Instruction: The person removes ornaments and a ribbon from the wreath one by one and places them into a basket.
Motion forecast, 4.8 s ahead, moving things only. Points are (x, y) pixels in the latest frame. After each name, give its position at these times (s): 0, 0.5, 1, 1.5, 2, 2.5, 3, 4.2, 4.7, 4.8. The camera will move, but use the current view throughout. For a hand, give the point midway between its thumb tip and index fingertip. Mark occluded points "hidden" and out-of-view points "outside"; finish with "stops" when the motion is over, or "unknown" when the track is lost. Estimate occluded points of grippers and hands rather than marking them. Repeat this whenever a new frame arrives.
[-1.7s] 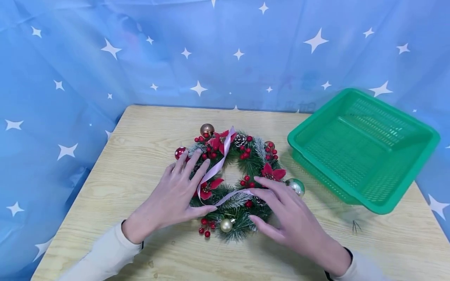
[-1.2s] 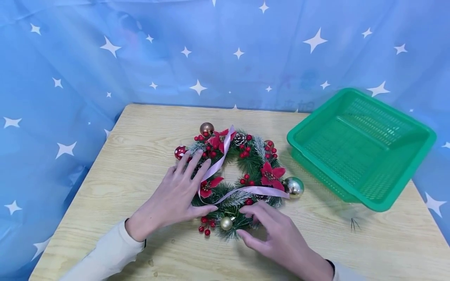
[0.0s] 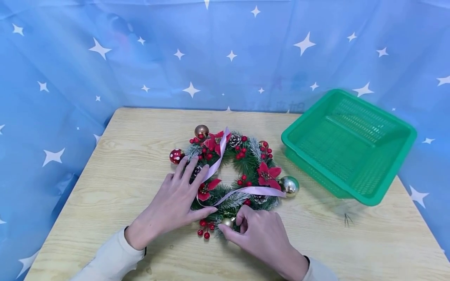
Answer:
small pale gold ball ornament: (227, 223) (230, 222) (238, 223) (248, 212) (256, 202) (267, 187) (293, 164) (342, 151) (337, 158) (335, 161)
right hand: (235, 227) (237, 226) (243, 228) (254, 216) (261, 206) (270, 193) (296, 170) (343, 155) (339, 163) (337, 166)

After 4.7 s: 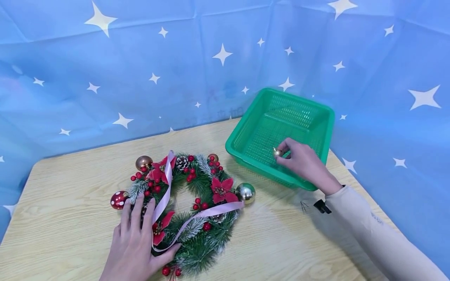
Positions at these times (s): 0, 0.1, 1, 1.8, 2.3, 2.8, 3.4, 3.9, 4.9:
small pale gold ball ornament: (278, 154) (277, 156) (277, 167) stops
small orange-gold ball ornament: (212, 159) (212, 159) (212, 159) (212, 159) (212, 159) (212, 159) (212, 159) (215, 161) (222, 166)
left hand: (173, 222) (173, 222) (173, 221) (173, 221) (171, 219) (169, 218) (166, 217) (165, 217) (168, 214)
right hand: (283, 156) (282, 159) (282, 169) (281, 152) (275, 147) (240, 183) (219, 205) (216, 204) (211, 209)

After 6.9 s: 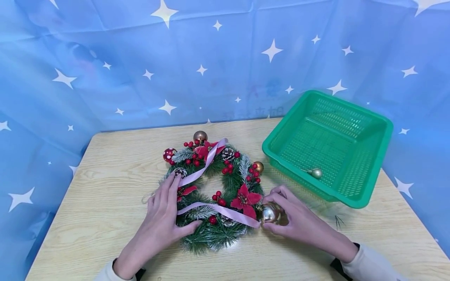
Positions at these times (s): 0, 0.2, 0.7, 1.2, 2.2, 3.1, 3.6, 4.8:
large shiny champagne ball ornament: (271, 214) (271, 213) (271, 211) (274, 210) (271, 218) (273, 202) (274, 198) (271, 184)
right hand: (268, 216) (268, 216) (270, 213) (273, 211) (271, 220) (274, 204) (274, 198) (273, 184)

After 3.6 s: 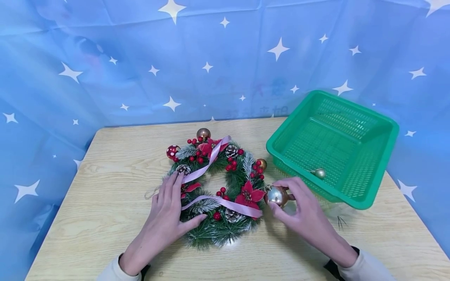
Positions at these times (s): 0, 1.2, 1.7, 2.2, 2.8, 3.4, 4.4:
large shiny champagne ball ornament: (277, 197) (274, 183) (288, 176) (312, 161) (317, 157) (312, 162) (315, 168)
right hand: (278, 197) (276, 183) (291, 176) (316, 160) (319, 155) (312, 163) (316, 168)

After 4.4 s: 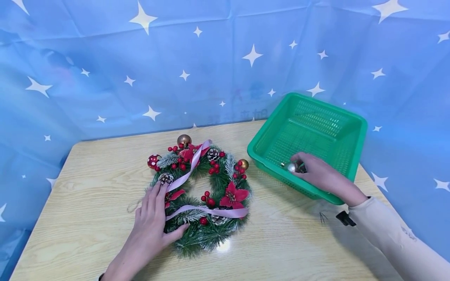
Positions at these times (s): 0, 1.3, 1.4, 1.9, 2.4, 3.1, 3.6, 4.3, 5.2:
large shiny champagne ball ornament: (295, 168) (286, 158) stops
small orange-gold ball ornament: (243, 165) (243, 165) (243, 165) (244, 166) (245, 166) (247, 172) (250, 178) (252, 180) hidden
right hand: (296, 168) (275, 177) (267, 183) (243, 194) (235, 196) (232, 201) (231, 206) (238, 202) (235, 194)

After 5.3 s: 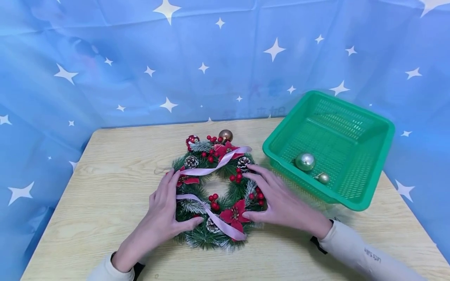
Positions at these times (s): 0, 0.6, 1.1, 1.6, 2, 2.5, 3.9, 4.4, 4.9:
small orange-gold ball ornament: hidden hidden hidden hidden (268, 209) (268, 209) (269, 207) (271, 204) (273, 196)
right hand: (248, 194) (246, 198) (246, 201) (251, 199) (262, 200) (271, 202) (272, 211) (274, 208) (276, 201)

